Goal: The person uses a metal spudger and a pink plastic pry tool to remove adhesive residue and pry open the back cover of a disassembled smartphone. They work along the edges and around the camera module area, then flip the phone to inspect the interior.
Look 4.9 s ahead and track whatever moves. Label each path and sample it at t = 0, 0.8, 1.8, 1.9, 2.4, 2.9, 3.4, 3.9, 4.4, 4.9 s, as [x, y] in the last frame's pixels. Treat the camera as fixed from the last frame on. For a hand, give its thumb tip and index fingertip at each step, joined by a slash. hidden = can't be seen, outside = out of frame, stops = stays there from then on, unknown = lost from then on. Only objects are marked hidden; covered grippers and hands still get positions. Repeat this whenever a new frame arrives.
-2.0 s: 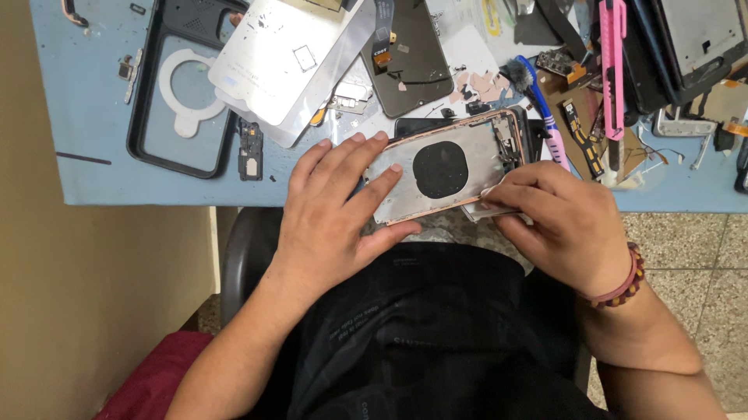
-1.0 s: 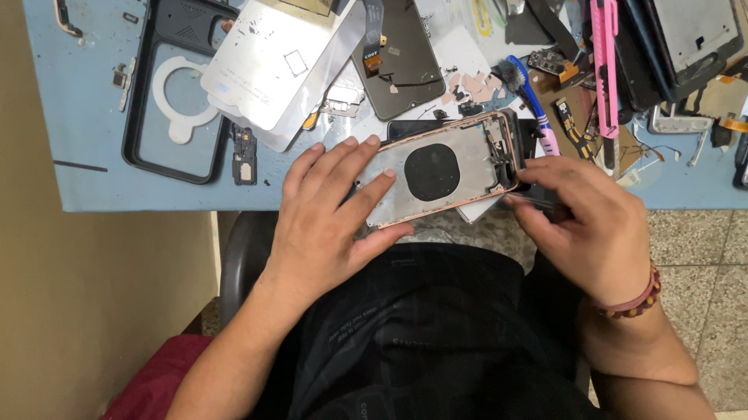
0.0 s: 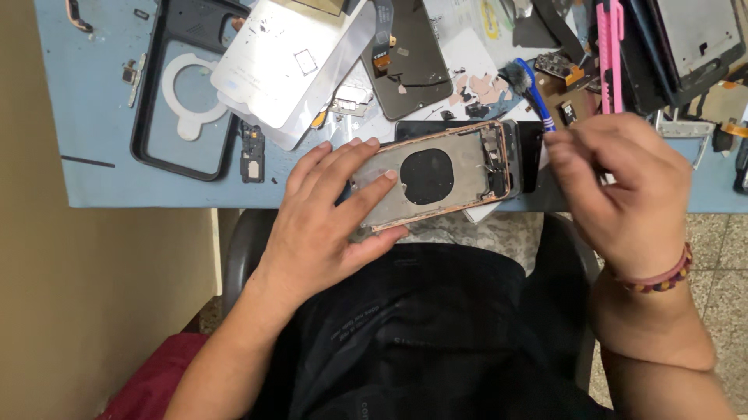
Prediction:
flat metal spudger: [567, 167] [649, 185] [604, 144] [596, 138] [619, 101] [584, 111] [591, 116] [558, 131] [532, 143] [547, 143]
left hand: [401, 238]/[390, 176] [400, 235]/[388, 164] stops
right hand: [562, 147]/[561, 141] [628, 177]/[609, 170] [547, 160]/[563, 141] [541, 155]/[555, 137] [564, 115]/[584, 95] [537, 116]/[551, 103] [538, 119]/[550, 107] [563, 132]/[555, 114] [511, 166]/[523, 137] [514, 172]/[526, 130]

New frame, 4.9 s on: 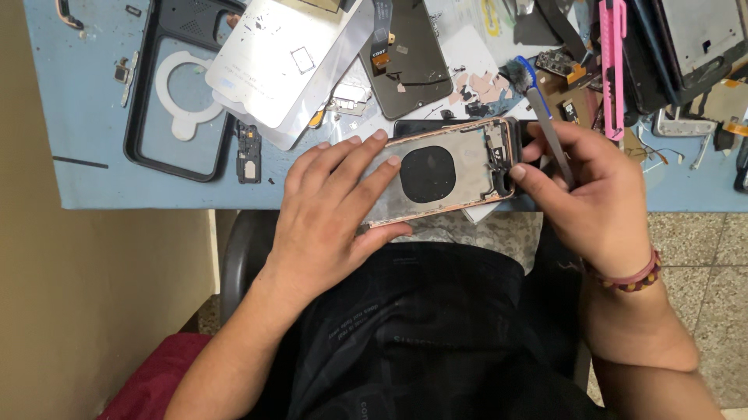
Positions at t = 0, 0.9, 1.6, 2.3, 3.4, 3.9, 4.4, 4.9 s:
flat metal spudger: [553, 142] [483, 225] [460, 237] [461, 238] [472, 233] [526, 196] [524, 205] [531, 166]
left hand: [408, 238]/[392, 160] [383, 217]/[412, 193] [393, 226]/[425, 207] [397, 228]/[412, 210] [392, 220]/[402, 205] [386, 234]/[367, 189] [384, 236]/[369, 191] [380, 193]/[375, 161]
right hand: [518, 171]/[531, 129] [469, 227]/[473, 204] [470, 220]/[460, 205] [473, 218]/[459, 204] [468, 212]/[474, 197] [510, 188]/[532, 157] [506, 190]/[524, 167] [518, 162]/[531, 146]

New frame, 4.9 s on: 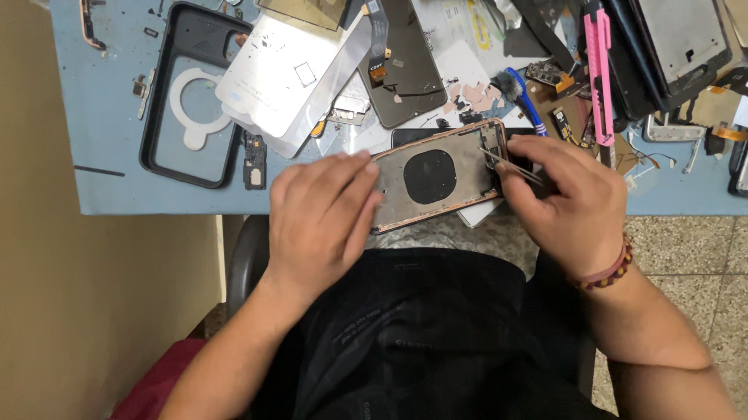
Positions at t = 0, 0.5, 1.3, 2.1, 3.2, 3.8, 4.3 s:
flat metal spudger: [520, 170] [520, 153] [537, 148] [532, 143] [519, 144] [522, 137] [519, 130]
left hand: [378, 197]/[371, 167] [402, 160]/[401, 136] [411, 155]/[409, 152] [423, 149]/[414, 157] [422, 157]/[409, 166] [421, 150]/[413, 156] [421, 150]/[411, 148]
right hand: [508, 168]/[519, 152] [506, 154]/[516, 141] [517, 145]/[529, 137] [511, 143]/[523, 134] [506, 143]/[513, 115] [508, 137]/[514, 108] [504, 130]/[511, 104]

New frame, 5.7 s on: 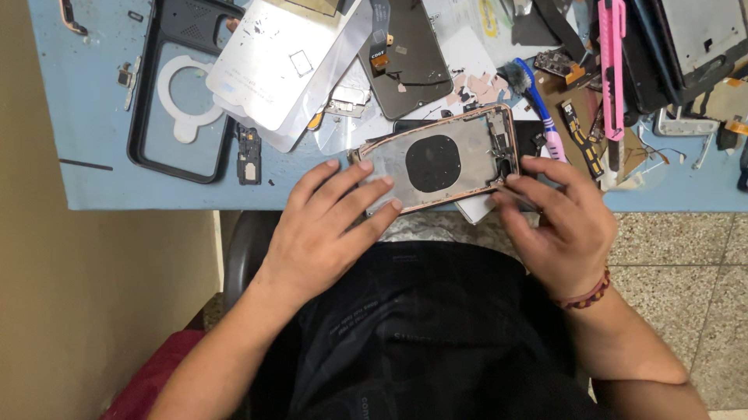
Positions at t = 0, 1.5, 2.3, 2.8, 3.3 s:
flat metal spudger: [522, 201] [465, 219] [466, 218] [469, 217] [496, 224]
left hand: [379, 223]/[394, 202] [382, 219]/[396, 203] [384, 220]/[392, 202] [386, 223]/[379, 211] [395, 226]/[386, 205]
right hand: [497, 196]/[515, 177] [468, 216]/[461, 194] [470, 217]/[463, 195] [473, 213]/[468, 193] [483, 220]/[486, 203]

